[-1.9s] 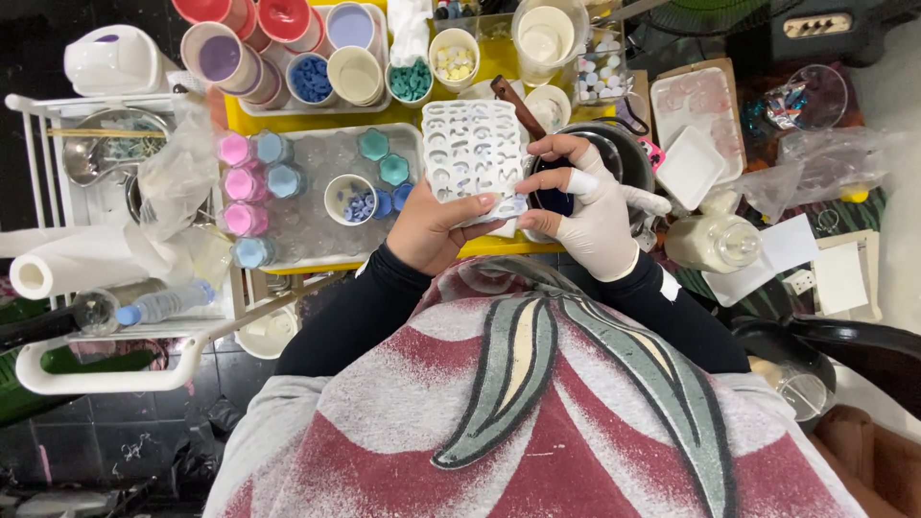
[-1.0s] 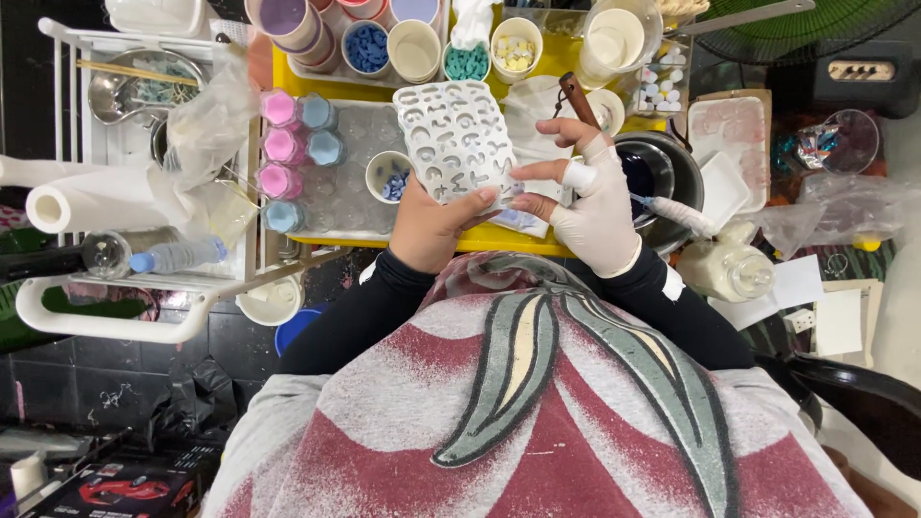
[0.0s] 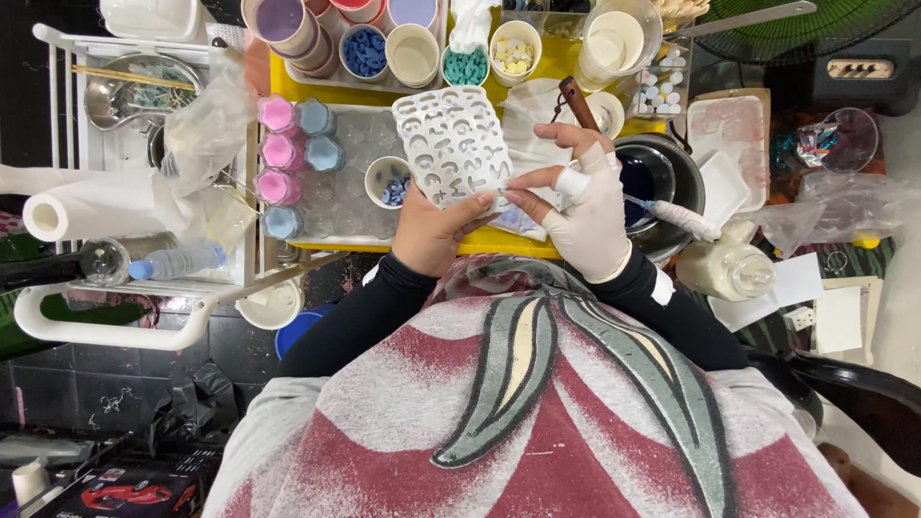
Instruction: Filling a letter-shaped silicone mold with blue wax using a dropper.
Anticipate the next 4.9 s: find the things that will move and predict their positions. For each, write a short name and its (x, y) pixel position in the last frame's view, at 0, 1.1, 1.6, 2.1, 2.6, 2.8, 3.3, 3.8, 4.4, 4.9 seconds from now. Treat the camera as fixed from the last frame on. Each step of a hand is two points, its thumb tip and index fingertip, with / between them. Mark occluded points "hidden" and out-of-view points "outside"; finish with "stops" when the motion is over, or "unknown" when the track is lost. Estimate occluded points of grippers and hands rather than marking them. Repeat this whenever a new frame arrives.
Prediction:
white silicone alphabet mold: (452, 148) (298, 156) (360, 147) (508, 124) (574, 125) (575, 124) (575, 133) (547, 135) stops
left hand: (485, 198)/(466, 149) (345, 186)/(309, 155) (402, 180)/(377, 144) (543, 180)/(521, 133) (596, 185)/(578, 137) (596, 185)/(582, 137) (598, 192)/(578, 143) (580, 188)/(556, 144) (578, 189)/(554, 142) (568, 193)/(549, 143)
right hand: (511, 201)/(518, 185) (396, 177)/(388, 167) (424, 195)/(424, 142) (568, 176)/(580, 164) (655, 193)/(659, 194) (631, 206)/(645, 199) (635, 198)/(641, 189) (624, 212)/(632, 204) (636, 216)/(614, 192) (611, 214)/(625, 209)

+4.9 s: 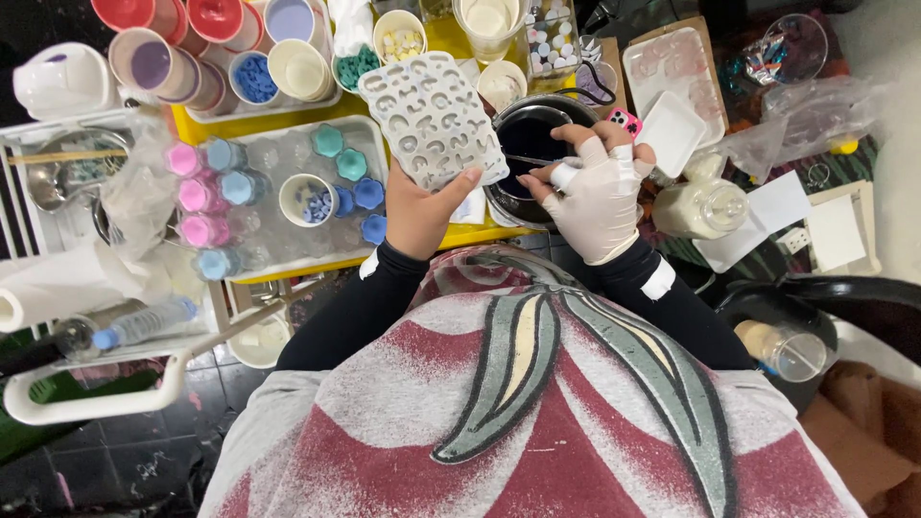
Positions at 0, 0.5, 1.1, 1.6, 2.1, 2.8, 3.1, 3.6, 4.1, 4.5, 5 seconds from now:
white silicone alphabet mold: (433, 124) (425, 120) (422, 122) (415, 122) (413, 121) (419, 124) (420, 131) (409, 141) (428, 151) (429, 152) (411, 148)
left hand: (474, 175)/(445, 129) (458, 176)/(431, 128) (454, 177)/(427, 131) (450, 173)/(429, 127) (448, 172)/(425, 127) (451, 177)/(428, 129) (452, 185)/(431, 137) (439, 197)/(422, 146) (441, 200)/(443, 146) (439, 195)/(449, 150) (435, 192)/(430, 141)
right hand: (527, 185)/(540, 177) (546, 174)/(542, 171) (533, 214)/(540, 166) (549, 232)/(570, 190) (560, 191)/(587, 143) (581, 194)/(638, 131) (548, 192)/(562, 180) (464, 215)/(469, 190) (461, 221)/(472, 199) (461, 210)/(484, 197) (464, 199)/(481, 189)

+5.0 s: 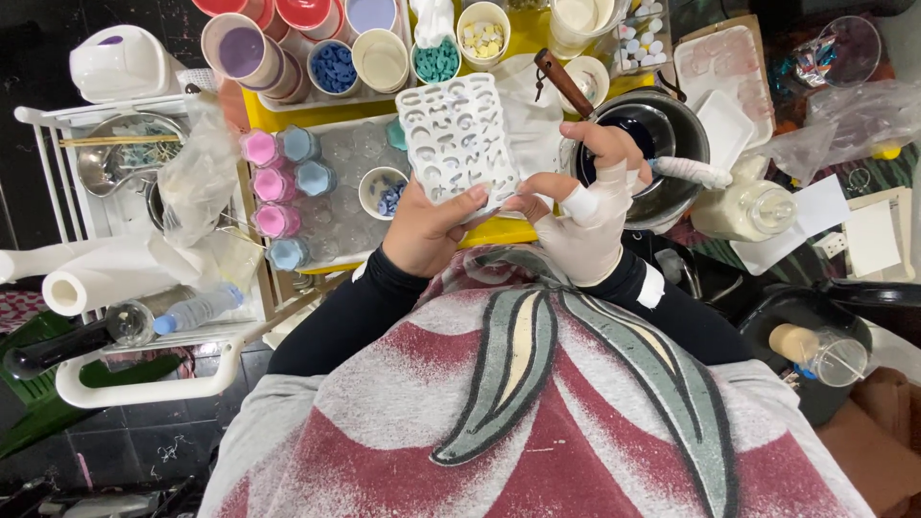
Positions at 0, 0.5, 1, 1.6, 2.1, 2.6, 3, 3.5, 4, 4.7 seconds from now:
white silicone alphabet mold: (458, 147) (451, 143) (443, 143) (385, 151) (268, 154) (185, 155) (210, 157) (397, 141) (486, 116) (520, 103)
left hand: (479, 192)/(475, 140) (480, 192)/(465, 142) (478, 192)/(457, 141) (417, 191)/(399, 146) (322, 203)/(285, 162) (244, 197)/(211, 161) (261, 202)/(230, 161) (419, 214)/(416, 162) (488, 184)/(465, 105) (527, 167)/(498, 92)
right hand: (509, 200)/(528, 191) (515, 198)/(526, 192) (505, 197)/(528, 189) (460, 207)/(476, 182) (407, 205)/(406, 207) (326, 198)/(326, 188) (336, 183)/(335, 168) (464, 214)/(477, 136) (560, 159)/(574, 124) (568, 166)/(583, 153)

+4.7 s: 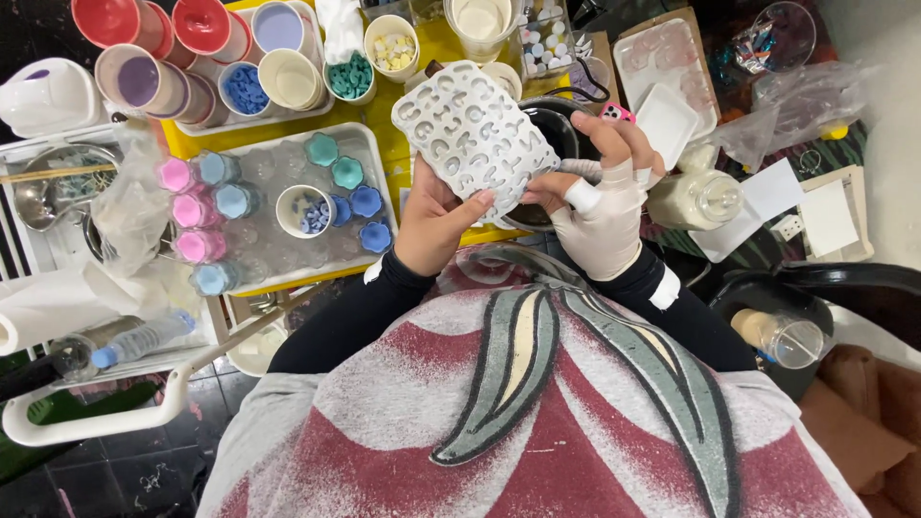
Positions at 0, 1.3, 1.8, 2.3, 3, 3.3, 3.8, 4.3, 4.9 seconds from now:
white silicone alphabet mold: (475, 140) (432, 134) (414, 138) (412, 138) (410, 139) (412, 133) (411, 133) (411, 137) (426, 141)
metal wax spoon with white wrapped handle: (577, 175) (577, 175) (577, 175) (577, 175) (577, 175) (577, 175) (577, 175) (577, 175) (567, 156)
left hand: (486, 198)/(454, 128) (453, 194)/(421, 135) (434, 194)/(397, 128) (429, 195)/(395, 132) (428, 191)/(391, 124) (426, 188)/(393, 119) (424, 187)/(398, 128) (424, 192)/(393, 122) (438, 214)/(411, 140)
right hand: (525, 196)/(536, 185) (501, 210)/(510, 184) (521, 196)/(522, 188) (524, 186)/(523, 179) (517, 216)/(534, 156) (527, 240)/(549, 176) (526, 235)/(558, 169) (536, 242)/(567, 190) (588, 178)/(611, 141)

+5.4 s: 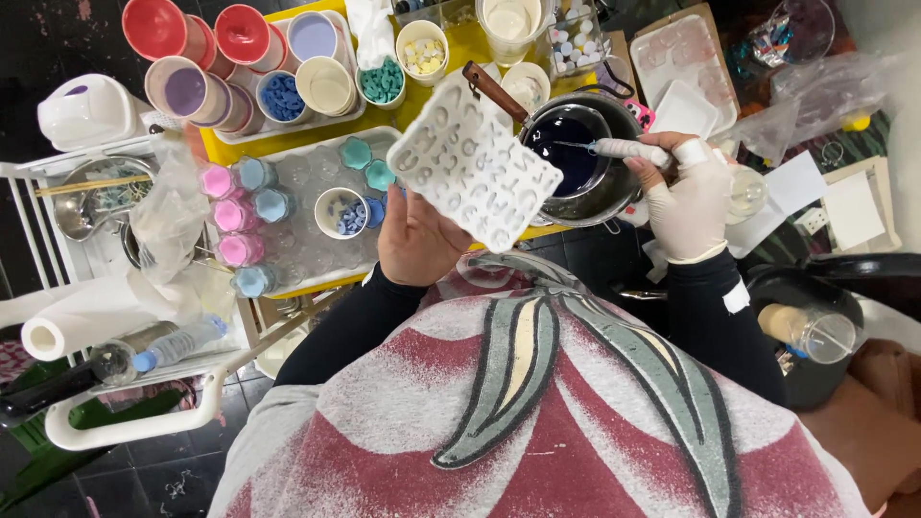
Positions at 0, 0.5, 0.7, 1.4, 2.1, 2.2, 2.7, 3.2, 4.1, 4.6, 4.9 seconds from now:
white silicone alphabet mold: (473, 163) (484, 187) (476, 193) (433, 199) (431, 217) (432, 216) (450, 218) (512, 186) (539, 171) (543, 178) (543, 191)
metal wax spoon with white wrapped handle: (607, 148) (612, 149) (621, 149) (627, 154) (587, 157) (572, 175) (609, 184) (622, 177) (585, 198) (597, 202) (606, 204)
left hand: (387, 182)/(443, 146) (411, 194)/(471, 167) (404, 200)/(464, 166) (351, 183)/(423, 149) (331, 191)/(435, 154) (333, 189)/(434, 152) (351, 176)/(468, 154) (422, 137)/(525, 121) (451, 138)/(541, 113) (457, 134)/(553, 113) (470, 123)/(565, 128)
right hand: (627, 160)/(648, 142) (604, 153)/(609, 139) (631, 143)/(636, 139) (665, 133)/(667, 133) (628, 150)/(634, 161) (604, 181)/(607, 177) (642, 195)/(649, 197) (654, 197)/(652, 189) (605, 222)/(601, 212) (619, 224)/(614, 217) (628, 226)/(623, 222)

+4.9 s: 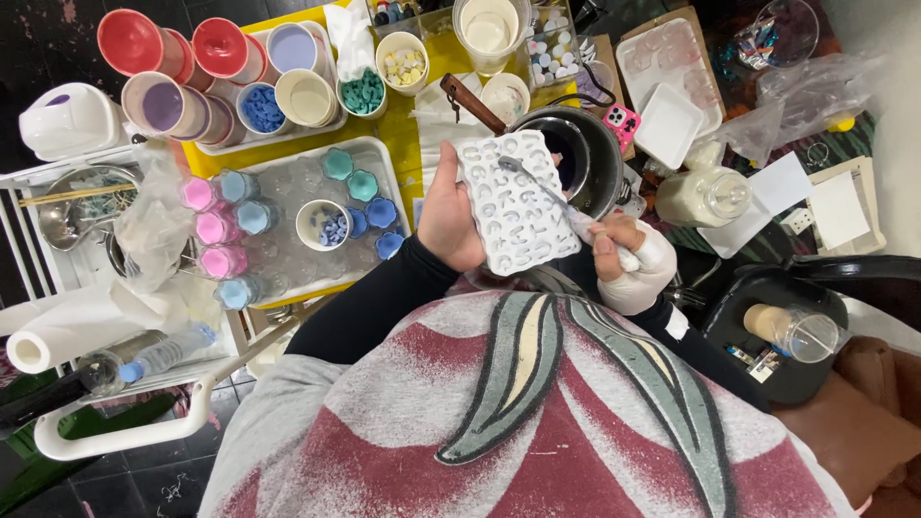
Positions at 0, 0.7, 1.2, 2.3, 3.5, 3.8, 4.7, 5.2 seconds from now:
white silicone alphabet mold: (518, 203) (500, 197) (492, 200) (482, 186) (475, 166) (465, 164) (452, 155) (449, 154)
metal wax spoon with white wrapped handle: (576, 219) (611, 196) (598, 199) (596, 213) (576, 225) (603, 208) (600, 212) (587, 224)
left hand: (444, 137)/(538, 141) (429, 127)/(523, 135) (416, 132)/(513, 136) (402, 131)/(494, 124) (380, 157)/(454, 113) (369, 160)/(436, 114) (346, 163)/(425, 94) (344, 157)/(420, 93)
right hand: (601, 236)/(596, 233) (657, 196)/(642, 196) (634, 207)/(624, 204) (634, 219)/(623, 215) (618, 233)/(605, 228) (642, 220)/(629, 212) (640, 223)/(627, 217) (622, 237)/(611, 231)

